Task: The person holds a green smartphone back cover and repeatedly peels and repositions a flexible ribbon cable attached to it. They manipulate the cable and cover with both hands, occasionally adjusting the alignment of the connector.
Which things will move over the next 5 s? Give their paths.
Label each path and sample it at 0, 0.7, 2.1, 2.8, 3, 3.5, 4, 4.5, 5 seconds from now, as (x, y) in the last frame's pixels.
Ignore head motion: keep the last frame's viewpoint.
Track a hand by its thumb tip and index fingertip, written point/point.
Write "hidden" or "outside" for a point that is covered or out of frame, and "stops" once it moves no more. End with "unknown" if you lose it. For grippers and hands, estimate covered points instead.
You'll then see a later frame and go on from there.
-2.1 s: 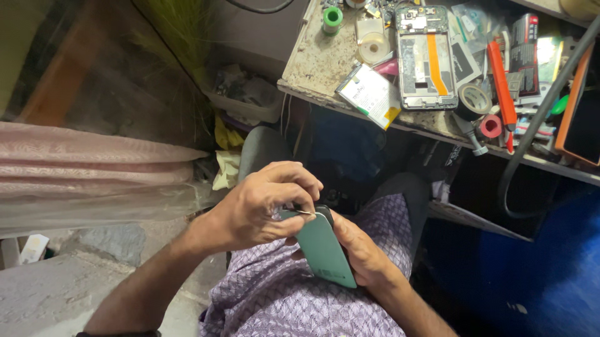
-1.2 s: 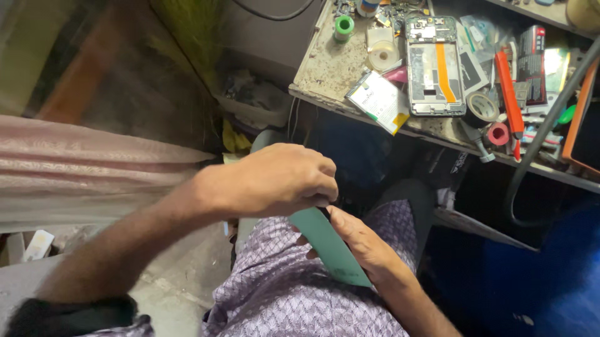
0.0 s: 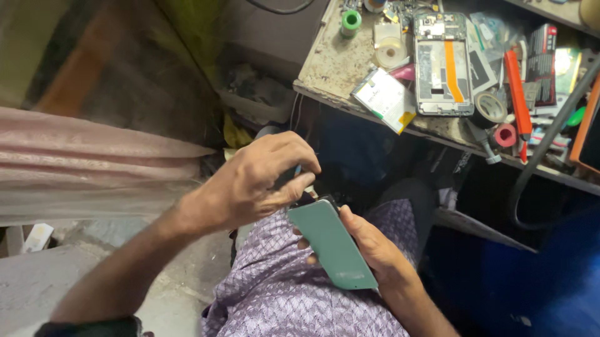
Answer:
green-backed phone panel with orange ribbon cable: (332, 244) (334, 250) (339, 205) (341, 200) (341, 199) (342, 200) (342, 201) (337, 202) (333, 204)
left hand: (309, 183)/(307, 172) (320, 218)/(308, 212) (352, 234)/(304, 169) (350, 217)/(313, 153) (348, 218)/(310, 152) (346, 220)/(311, 147) (350, 223)/(317, 153) (337, 230)/(314, 158) (330, 234)/(319, 173)
right hand: (347, 207)/(304, 213) (328, 214)/(305, 220) (360, 194)/(332, 171) (361, 206)/(350, 175) (362, 207)/(351, 176) (368, 207)/(352, 176) (367, 211)/(356, 179) (348, 222)/(348, 179) (342, 226)/(345, 181)

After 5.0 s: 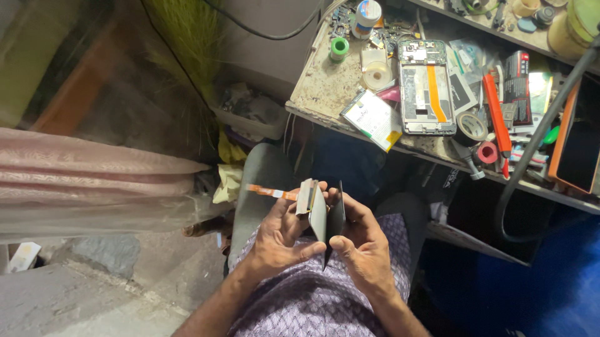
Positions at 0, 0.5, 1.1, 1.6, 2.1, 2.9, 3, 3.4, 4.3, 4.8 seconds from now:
left hand: (323, 250)/(312, 189) (330, 249)/(321, 186) (330, 250)/(320, 186) (330, 251)/(321, 187) (330, 252)/(321, 187) (330, 251)/(321, 187) (329, 252)/(321, 187) (330, 251)/(322, 187) (340, 250)/(333, 200) (342, 242)/(333, 195)
right hand: (335, 241)/(338, 197) (345, 241)/(346, 197) (347, 242)/(347, 200) (347, 243)/(348, 201) (347, 243)/(348, 201) (346, 244)/(347, 199) (346, 244)/(347, 199) (347, 243)/(347, 199) (342, 242)/(344, 200) (360, 231)/(346, 196)

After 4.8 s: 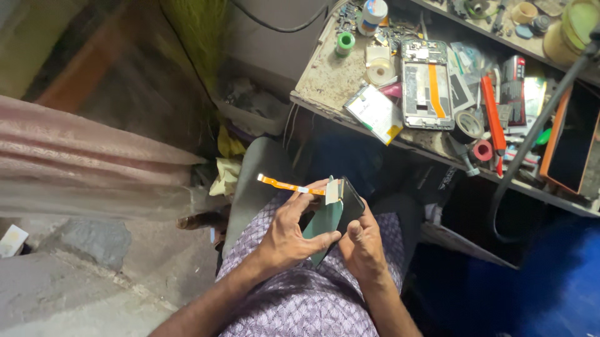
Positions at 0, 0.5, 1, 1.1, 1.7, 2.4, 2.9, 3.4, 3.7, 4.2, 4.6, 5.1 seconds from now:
green-backed phone panel with orange ribbon cable: (332, 215) (337, 229) (336, 235) (337, 233) (336, 249) (332, 263) (335, 272) stops
left hand: (338, 235)/(331, 189) (345, 246)/(338, 203) (334, 257)/(340, 205) (329, 258)/(339, 207) (323, 257)/(333, 210) (333, 254)/(339, 244) (349, 239)/(355, 229) (353, 231)/(357, 227) (349, 231)/(354, 224) (344, 233)/(350, 224) stops
right hand: (356, 226)/(343, 193) (364, 242)/(348, 202) (335, 252)/(345, 214) (331, 255)/(347, 218) (335, 269)/(346, 228) (336, 279)/(341, 233) (353, 268)/(339, 229) (366, 263)/(333, 238) (372, 264)/(333, 238) (368, 266)/(329, 238) (368, 267)/(329, 241) (365, 267)/(329, 244)

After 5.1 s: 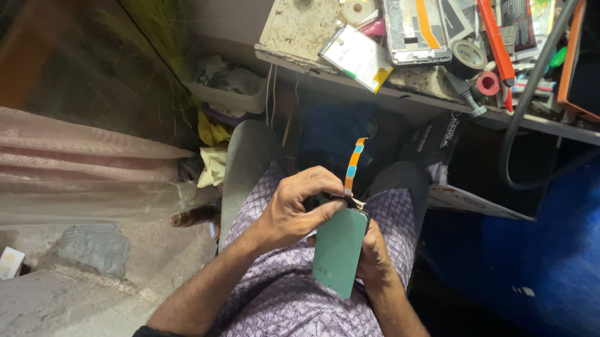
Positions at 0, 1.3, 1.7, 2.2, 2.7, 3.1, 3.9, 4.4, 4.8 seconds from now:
green-backed phone panel with orange ribbon cable: (339, 249) (340, 236) (340, 222) (335, 210) (327, 213) (324, 203) (327, 189) (318, 194) (320, 191)
left hand: (342, 207)/(345, 195) (336, 243)/(335, 197) (315, 261)/(328, 179) (330, 240)/(340, 179) (323, 239)/(332, 180) (323, 231)/(330, 179) (292, 170)/(315, 160) (307, 177)/(312, 183) (307, 181)/(318, 174)
right hand: (370, 238)/(329, 220) (350, 252)/(341, 203) (339, 246)/(349, 200) (328, 239)/(346, 201) (324, 245)/(343, 205) (319, 229)/(331, 198) (334, 206)/(327, 199) (325, 205)/(321, 207) (327, 208)/(319, 199)

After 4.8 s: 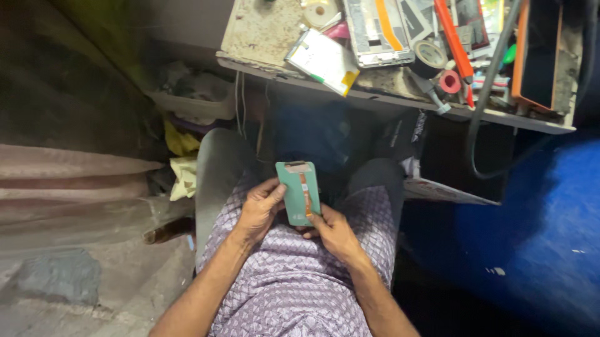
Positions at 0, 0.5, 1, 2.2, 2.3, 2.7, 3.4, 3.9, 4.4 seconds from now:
green-backed phone panel with orange ribbon cable: (299, 194) (299, 205) (313, 203) (302, 191) (300, 192) (301, 195) (299, 205) (298, 207) (305, 212)
left hand: (285, 184)/(296, 177) (298, 201)/(293, 163) (288, 192)/(297, 194) (281, 179)/(295, 172) (279, 179)/(292, 171) (282, 183)/(291, 174) (277, 187)/(282, 177) (286, 196)/(288, 184) (295, 213)/(297, 199)
right hand: (308, 210)/(299, 201) (308, 218)/(297, 215) (347, 200)/(297, 227) (298, 220)/(320, 190) (304, 213)/(317, 190) (307, 211)/(308, 200) (301, 221)/(303, 204) stops

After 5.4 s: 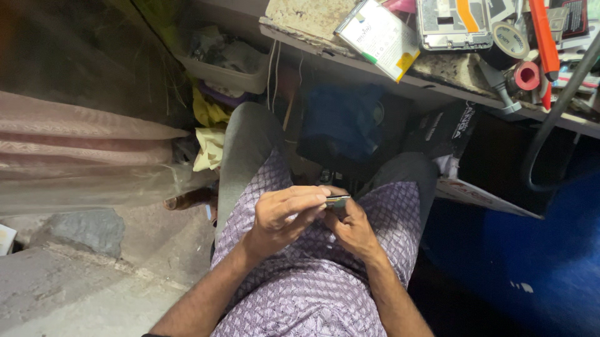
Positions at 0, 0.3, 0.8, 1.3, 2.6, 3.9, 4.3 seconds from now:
green-backed phone panel with orange ribbon cable: (330, 201) (330, 203) (331, 201) (327, 201) (319, 196) (331, 229) (331, 228)
left hand: (323, 209)/(322, 197) (322, 209)/(324, 197) (324, 204)/(324, 194) (321, 199)/(321, 188) (309, 177)/(311, 162) (323, 209)/(331, 198) (321, 205)/(329, 196)
right hand: (321, 213)/(322, 190) (322, 214)/(322, 188) (321, 211)/(321, 187) (320, 211)/(322, 188) (319, 213)/(323, 191) (348, 208)/(344, 208) (348, 206)/(342, 204)

